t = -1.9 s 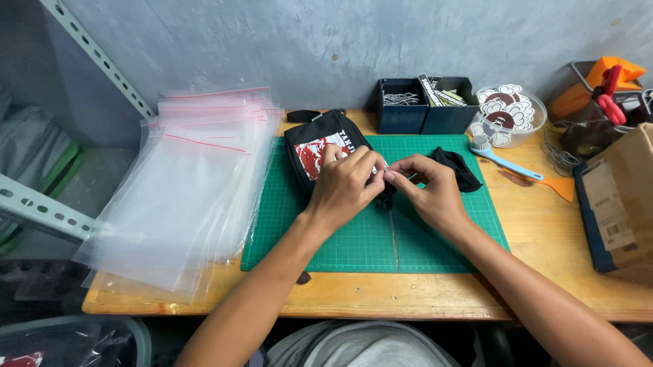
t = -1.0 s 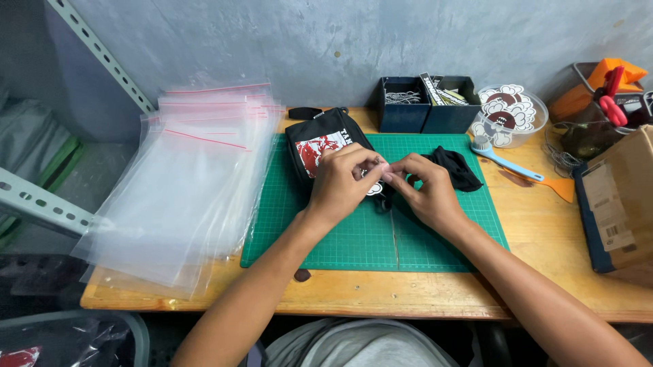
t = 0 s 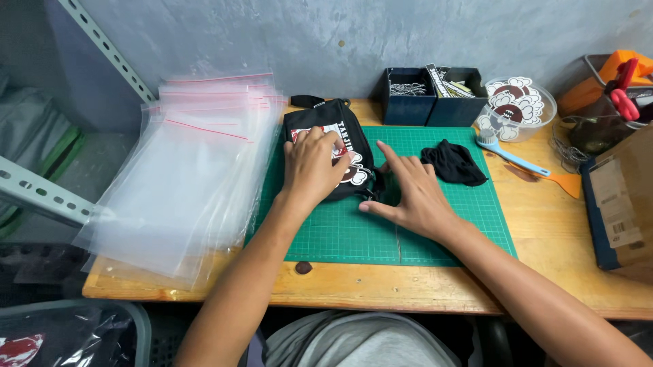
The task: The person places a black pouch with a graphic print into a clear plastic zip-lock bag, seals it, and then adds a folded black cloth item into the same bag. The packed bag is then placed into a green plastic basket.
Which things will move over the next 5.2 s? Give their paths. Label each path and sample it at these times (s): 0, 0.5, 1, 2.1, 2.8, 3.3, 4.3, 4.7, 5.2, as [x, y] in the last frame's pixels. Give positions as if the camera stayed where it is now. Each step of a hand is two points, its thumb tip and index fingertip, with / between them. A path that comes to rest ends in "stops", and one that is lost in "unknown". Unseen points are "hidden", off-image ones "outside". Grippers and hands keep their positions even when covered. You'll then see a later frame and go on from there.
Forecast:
black pouch with red and white print: [333, 151] [344, 151] [363, 166] [367, 183] [361, 191] [363, 192] [363, 192] [363, 192] [370, 189]
clear zip-lock bag: [168, 194] [168, 194] [168, 194] [168, 194] [168, 194] [164, 190] [307, 111] [321, 113] [275, 107]
bear-shaped hang tag: [353, 170] [353, 167] [382, 172] [395, 189] [389, 196] [392, 190] [392, 190] [395, 194] [399, 198]
left hand: [347, 157]/[340, 148] [377, 187]/[347, 151] [336, 151]/[322, 131] [321, 150]/[317, 145] [298, 144]/[292, 151] [217, 170]/[214, 181] [339, 137]/[329, 143] [342, 149]/[338, 150] [295, 137]/[297, 136]
right hand: [364, 208]/[377, 144] [396, 190]/[391, 150] [432, 182]/[409, 134] [404, 167]/[404, 139] [371, 144]/[371, 136] [245, 145]/[249, 137] [354, 149]/[354, 156] [335, 169]/[347, 183] [366, 162]/[372, 142]

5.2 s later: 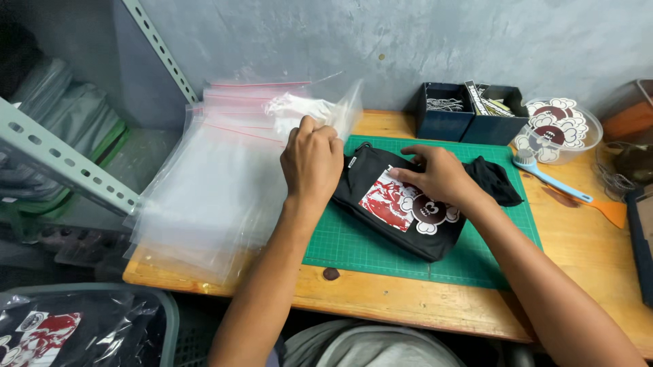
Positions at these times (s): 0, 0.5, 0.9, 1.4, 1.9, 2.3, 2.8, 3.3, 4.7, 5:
black pouch with red and white print: [400, 200] [404, 204] [405, 206] [398, 204] [405, 199] [407, 193] [410, 204] [410, 207] [431, 215] [435, 211]
clear zip-lock bag: [318, 114] [325, 113] [335, 113] [340, 117] [344, 115] [343, 115] [346, 117] [345, 119] [352, 134] [363, 130]
bear-shaped hang tag: [430, 211] [441, 221] [442, 224] [443, 228] [450, 226] [454, 221] [460, 228] [460, 231] [484, 235] [490, 229]
left hand: [331, 144]/[333, 143] [345, 152]/[327, 135] [349, 154]/[333, 128] [363, 168]/[361, 158] [359, 166]/[354, 162] [350, 162]/[349, 157] [356, 164]/[355, 153] [354, 162]/[355, 152] [379, 188]/[381, 179] [376, 174]/[390, 150]
right hand: [398, 173]/[405, 153] [403, 176]/[405, 174] [405, 174]/[407, 171] [403, 170]/[393, 168] [407, 165]/[400, 158] [416, 160]/[403, 154] [398, 163]/[400, 172] [400, 164]/[394, 171] [406, 170]/[392, 168] [410, 168]/[397, 161]

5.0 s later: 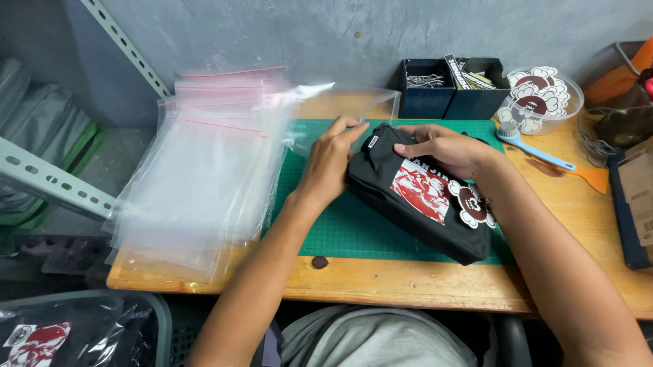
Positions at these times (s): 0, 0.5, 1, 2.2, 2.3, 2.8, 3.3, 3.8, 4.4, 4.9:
black pouch with red and white print: [418, 191] [412, 183] [413, 186] [394, 174] [390, 170] [359, 137] [345, 126] [341, 123] stops
clear zip-lock bag: [337, 112] [335, 106] [339, 111] [339, 119] [337, 117] [339, 107] [340, 117] [338, 115] [339, 119] [341, 127]
bear-shaped hang tag: [472, 204] [462, 198] [457, 196] [428, 187] [424, 183] [382, 153] [367, 141] [360, 134] stops
left hand: [357, 157]/[369, 132] [343, 149]/[370, 142] [360, 159]/[368, 165] [422, 237]/[372, 171] [412, 231]/[368, 167] [364, 193]/[352, 162] [349, 178]/[359, 161] [342, 172]/[352, 152] [345, 171]/[358, 153] [357, 177]/[379, 163]
right hand: [390, 148]/[377, 142] [401, 143]/[401, 115] [397, 148]/[406, 133] [396, 144]/[398, 119] [398, 145]/[396, 117] [423, 172]/[400, 120] [393, 152]/[397, 116] [410, 148]/[398, 122] [398, 152]/[392, 120] [384, 159]/[392, 122]

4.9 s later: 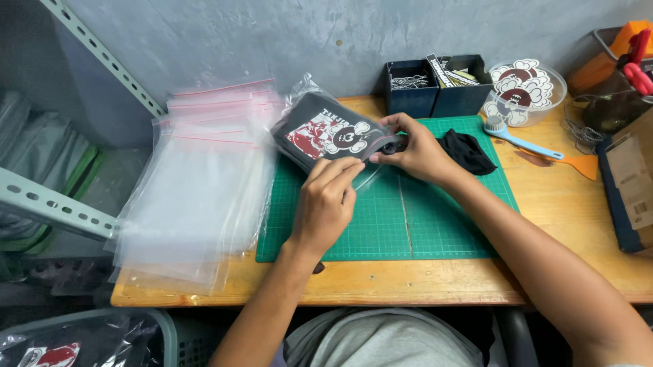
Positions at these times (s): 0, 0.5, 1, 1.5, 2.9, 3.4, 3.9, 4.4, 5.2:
black pouch with red and white print: [326, 134] [323, 141] [322, 141] [320, 140] [319, 139] [316, 135] [313, 139] [313, 140] [308, 142]
clear zip-lock bag: [329, 133] [330, 143] [330, 144] [333, 144] [333, 142] [325, 138] [325, 148] [330, 147] [321, 144]
small white sticker with round logo: hidden hidden hidden hidden [467, 71] [404, 143] [378, 167] [412, 168] [325, 161]
left hand: [346, 181]/[365, 166] [364, 194]/[379, 182] [375, 206]/[389, 186] [366, 197]/[378, 194] [370, 189]/[383, 177] [378, 169]/[376, 161] [365, 166]/[364, 166] [390, 204]/[375, 190] [374, 173]/[373, 173]
right hand: [374, 161]/[380, 124] [386, 165]/[372, 136] [394, 152]/[380, 126] [436, 105]/[422, 91] [471, 54]/[460, 52] [418, 146]/[413, 109] [398, 162]/[393, 148] [424, 170]/[422, 163] [355, 172]/[330, 155]

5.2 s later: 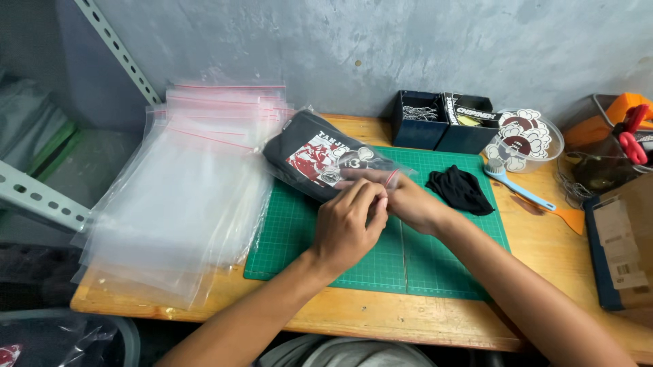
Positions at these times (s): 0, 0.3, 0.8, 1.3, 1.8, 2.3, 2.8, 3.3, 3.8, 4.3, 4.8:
black pouch with red and white print: [319, 156] [320, 157] [323, 159] [325, 158] [337, 159] [340, 158] [340, 160] [339, 160] [340, 167] [342, 175] [361, 190]
clear zip-lock bag: [333, 160] [332, 160] [336, 163] [338, 165] [348, 165] [348, 164] [348, 164] [349, 166] [350, 171] [352, 179] [364, 189]
small white sticker with round logo: [333, 177] [336, 181] [336, 183] [332, 184] [345, 180] [348, 178] [350, 178] [351, 180] [353, 185] [354, 194] [377, 208]
bear-shaped hang tag: [352, 159] [353, 161] [359, 162] [356, 159] [365, 152] [368, 152] [368, 151] [369, 153] [370, 158] [372, 166] [381, 173]
left hand: [385, 199]/[383, 199] [384, 199]/[382, 200] [386, 203]/[384, 203] [387, 208]/[385, 207] [387, 233]/[385, 230] [396, 219]/[383, 228] [393, 212]/[384, 223] [398, 222]/[387, 231] [403, 228]/[389, 239] [410, 239]/[398, 250] [373, 184]/[376, 179]
right hand: [362, 193]/[338, 172] [369, 191]/[350, 174] [371, 195]/[348, 177] [399, 198]/[377, 182] [421, 191]/[414, 198] [397, 223]/[400, 237] [396, 217]/[401, 229] [400, 209]/[408, 222] [414, 194]/[416, 205] [416, 188]/[422, 202] [431, 172]/[445, 154]

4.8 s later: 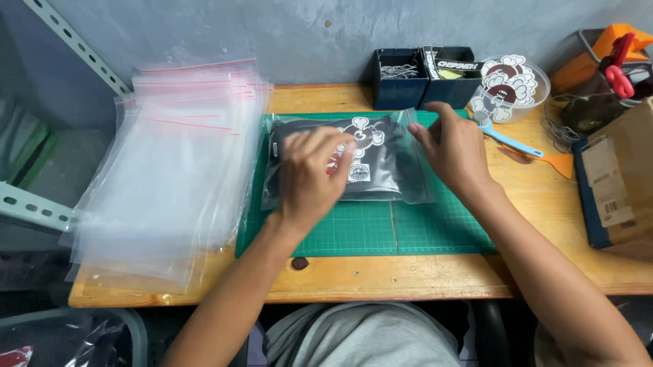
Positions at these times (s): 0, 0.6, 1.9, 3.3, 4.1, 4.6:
black pouch with red and white print: [342, 156] [335, 163] [336, 165] [331, 167] stops
small white sticker with round logo: [359, 172] hidden hidden [345, 181] stops
bear-shaped hang tag: [360, 136] [339, 147] [343, 146] stops
left hand: [353, 148]/[355, 143] [332, 152]/[326, 124] [333, 150]/[328, 128] [309, 142]/[304, 132] stops
right hand: [414, 131]/[428, 111] [338, 156]/[344, 125] [338, 157]/[344, 125] [398, 135]/[399, 99] [412, 137]/[417, 150] [405, 154]/[411, 163]

